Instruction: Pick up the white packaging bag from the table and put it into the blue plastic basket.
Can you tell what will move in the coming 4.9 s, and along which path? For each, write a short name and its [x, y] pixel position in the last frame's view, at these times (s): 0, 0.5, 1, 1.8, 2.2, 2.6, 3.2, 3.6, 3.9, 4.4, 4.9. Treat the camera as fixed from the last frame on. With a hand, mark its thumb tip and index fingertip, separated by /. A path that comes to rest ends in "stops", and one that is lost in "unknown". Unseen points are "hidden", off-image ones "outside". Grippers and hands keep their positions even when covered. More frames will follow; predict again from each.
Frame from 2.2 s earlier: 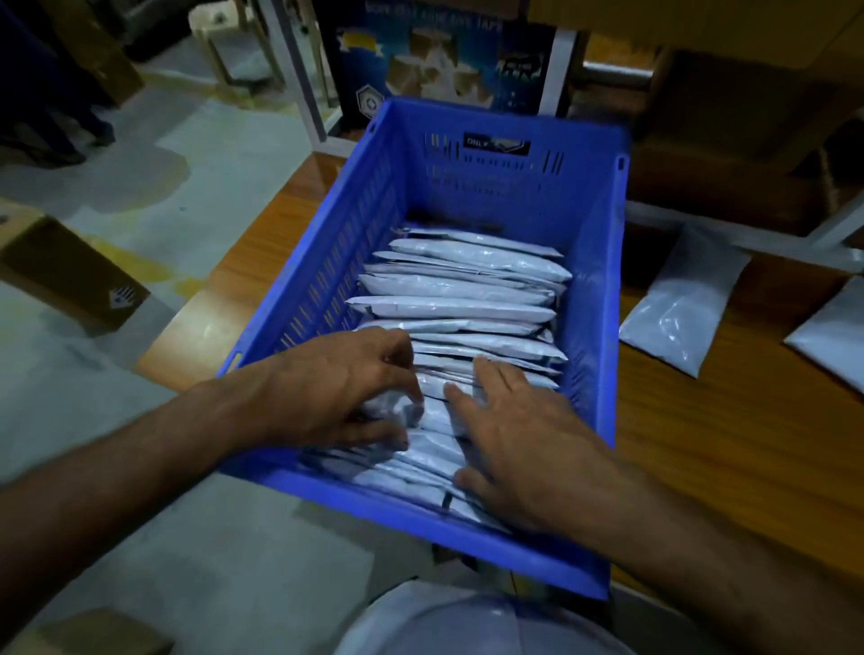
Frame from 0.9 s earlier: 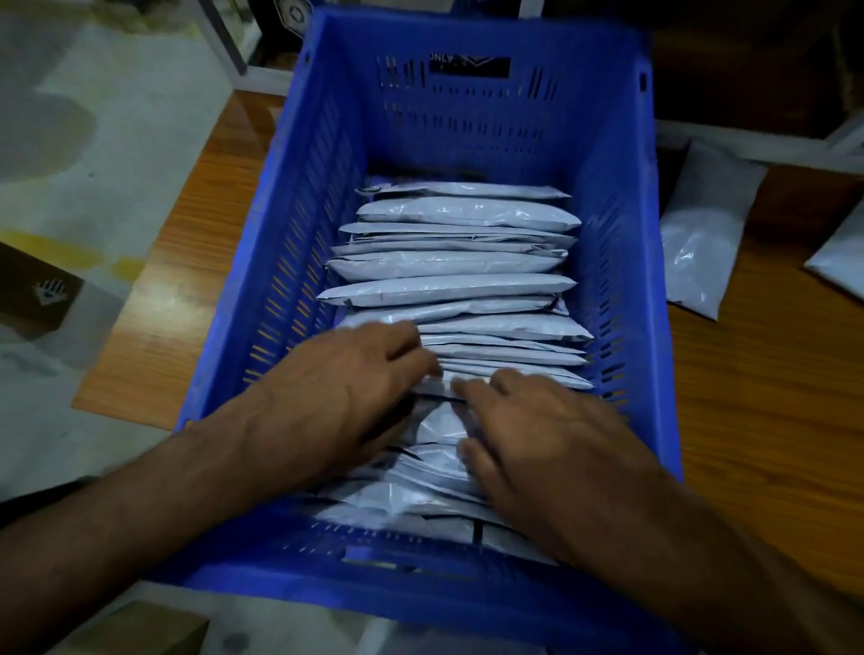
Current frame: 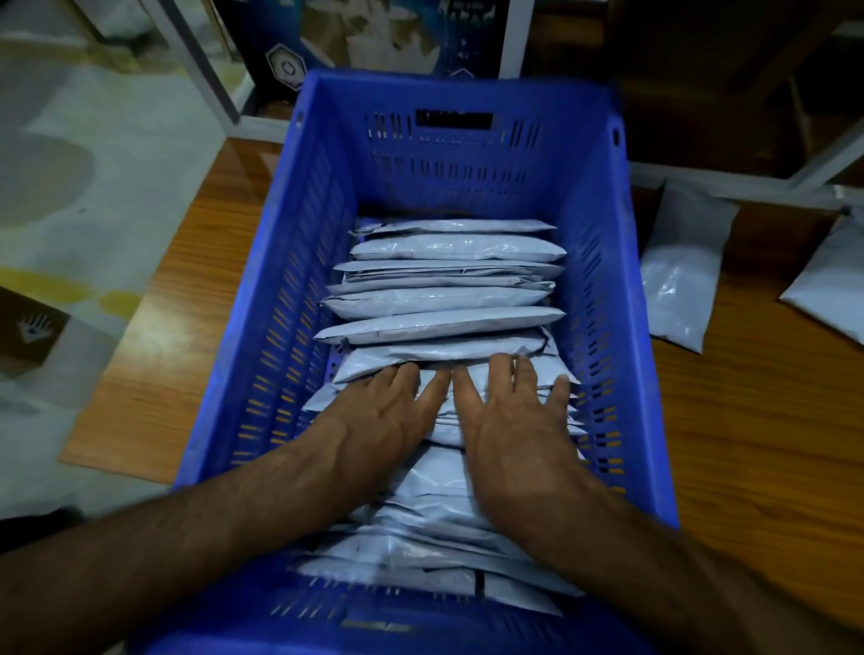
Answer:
row of white packaging bags: [443, 398] [442, 403] [447, 398] [449, 382] [451, 383] [447, 388] [443, 386] [445, 386] [443, 378] stops
left hand: [414, 419]/[446, 360] [396, 447]/[429, 401] [415, 390]/[421, 333] [430, 367]/[439, 327] [422, 394]/[457, 321] [399, 387]/[421, 343] [423, 376]/[429, 349] [436, 378]/[444, 351] [421, 317]/[421, 291] [396, 308]/[413, 253] [396, 336]/[420, 303]
right hand: [485, 451]/[462, 351] [497, 486]/[460, 395] [491, 384]/[480, 309] [494, 379]/[478, 342] [505, 401]/[463, 328] [489, 396]/[468, 336] [458, 379]/[461, 344] [458, 378]/[465, 348] [473, 329]/[483, 340] [481, 337]/[484, 253] [492, 336]/[474, 295]

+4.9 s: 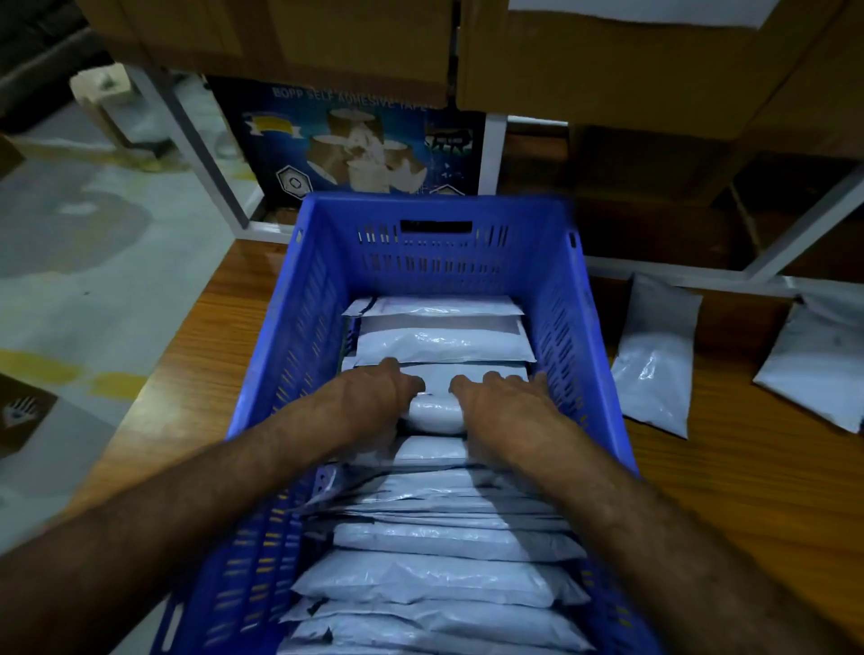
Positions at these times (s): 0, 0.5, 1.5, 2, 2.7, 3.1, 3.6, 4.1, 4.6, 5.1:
left hand: [388, 429]/[411, 394] [415, 452]/[422, 410] [410, 407]/[418, 405] [424, 368]/[411, 370] [402, 344]/[416, 300] [400, 385]/[410, 359] [408, 385]/[412, 381] [400, 371]/[403, 347] [481, 350]/[458, 289] [776, 378]/[725, 295]
right hand: [481, 429]/[462, 387] [481, 452]/[461, 398] [460, 420]/[447, 387] [463, 351]/[454, 284] [456, 346]/[453, 305] [443, 384]/[455, 345] [438, 401]/[457, 360] [436, 380]/[454, 324] [543, 334]/[537, 253] [736, 369]/[705, 317]

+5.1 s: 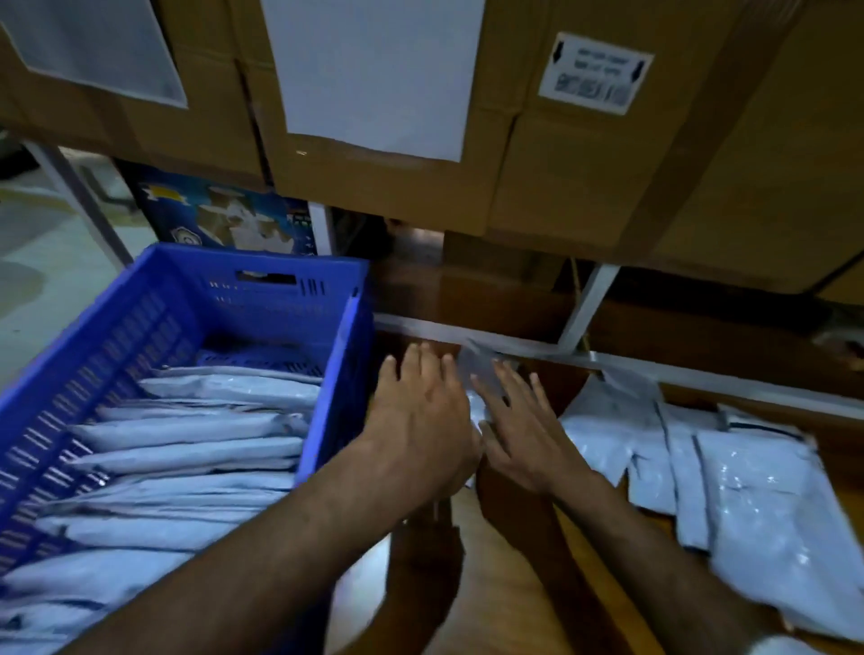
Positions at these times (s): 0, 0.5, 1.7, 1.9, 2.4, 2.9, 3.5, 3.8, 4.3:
long white packaging bag: [478, 398] [459, 398] [516, 606] [515, 608] [517, 608] [525, 599] [522, 593] [527, 589] [550, 595]
left hand: [469, 419]/[444, 350] [482, 444]/[450, 396] [523, 614]/[519, 550] [521, 609]/[517, 546] [549, 608]/[539, 543] [568, 592]/[556, 532] [509, 599]/[493, 529] [526, 635]/[532, 553] [496, 629]/[562, 529]
right hand: [483, 417]/[477, 374] [501, 424]/[485, 378] [557, 630]/[559, 560] [553, 626]/[555, 559] [578, 620]/[576, 556] [591, 612]/[591, 553] [544, 604]/[546, 542] [564, 650]/[569, 559] [596, 640]/[591, 546]

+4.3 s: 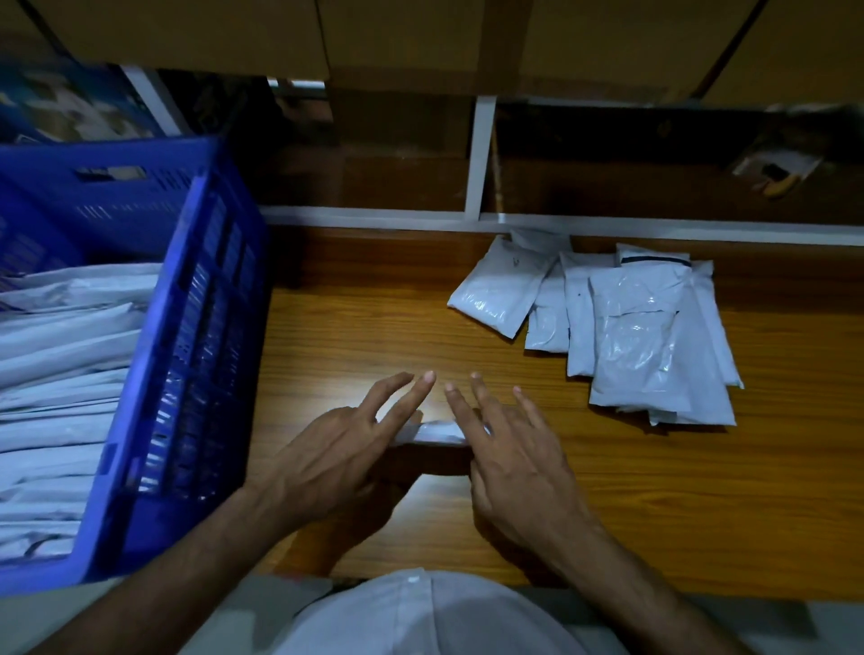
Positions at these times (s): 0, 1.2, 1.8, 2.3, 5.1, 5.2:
long white packaging bag: [432, 432] [425, 440] [430, 438] [434, 424] [126, 293] [123, 287]
row of white packaging bags: [61, 402] [61, 402] [61, 402] [61, 402] [128, 400] [126, 400]
left hand: [380, 465]/[421, 370] [441, 447]/[434, 397] [458, 444]/[448, 390] [413, 452]/[416, 392] [98, 303]/[122, 290] [95, 302]/[119, 290]
right hand: [472, 460]/[460, 383] [469, 426]/[475, 380] [482, 433]/[486, 387] [475, 460]/[459, 392] [114, 297]/[154, 275] [118, 294]/[153, 265]

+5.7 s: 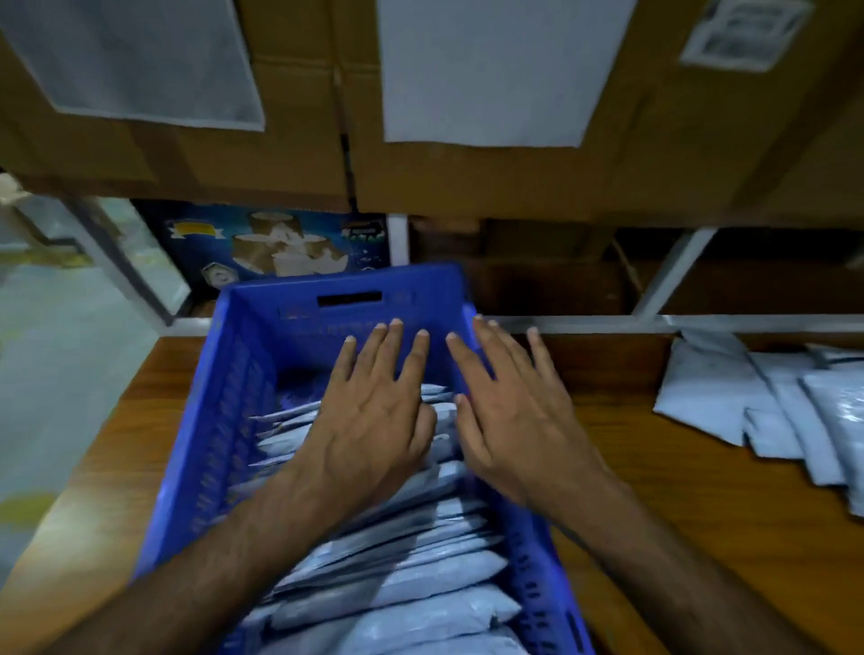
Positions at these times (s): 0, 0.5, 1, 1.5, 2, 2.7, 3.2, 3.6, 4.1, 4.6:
small white packaging bag: [707, 392] [707, 392] [695, 386] [737, 556] [731, 621] [726, 585] [731, 590] [760, 583] [719, 576] [713, 574]
left hand: [434, 401]/[418, 347] [737, 422]/[698, 350] [737, 422]/[691, 369] [717, 607]/[751, 528] [736, 625]/[691, 557] [741, 599]/[711, 531] [752, 648]/[724, 548] [795, 646]/[775, 551] [721, 601]/[691, 541] [711, 600]/[685, 537]
right hand: [472, 398]/[469, 337] [721, 433]/[708, 378] [745, 410]/[727, 365] [808, 572]/[764, 516] [761, 631]/[732, 562] [774, 593]/[754, 529] [784, 637]/[762, 547] [801, 613]/[782, 528] [750, 593]/[720, 535] [738, 588]/[710, 528]

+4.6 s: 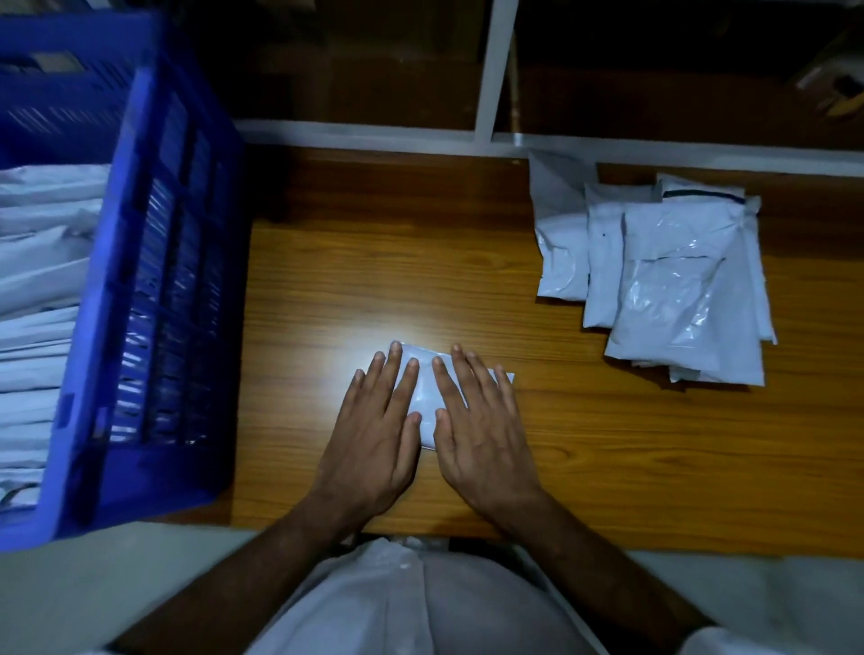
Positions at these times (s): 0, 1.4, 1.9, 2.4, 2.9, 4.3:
small white packaging bag: [436, 398] [450, 373] [247, 287] outside [46, 152] [81, 198]
row of white packaging bags: [36, 335] [36, 335] [36, 335] [36, 335] [36, 335] [13, 315]
left hand: [410, 417]/[409, 363] [433, 408]/[424, 342] [209, 375]/[201, 268] outside [20, 190]/[40, 128] [56, 202]/[84, 183]
right hand: [442, 409]/[442, 358] [475, 424]/[457, 355] [297, 353]/[245, 254] outside [60, 178]/[50, 124] [73, 198]/[117, 182]

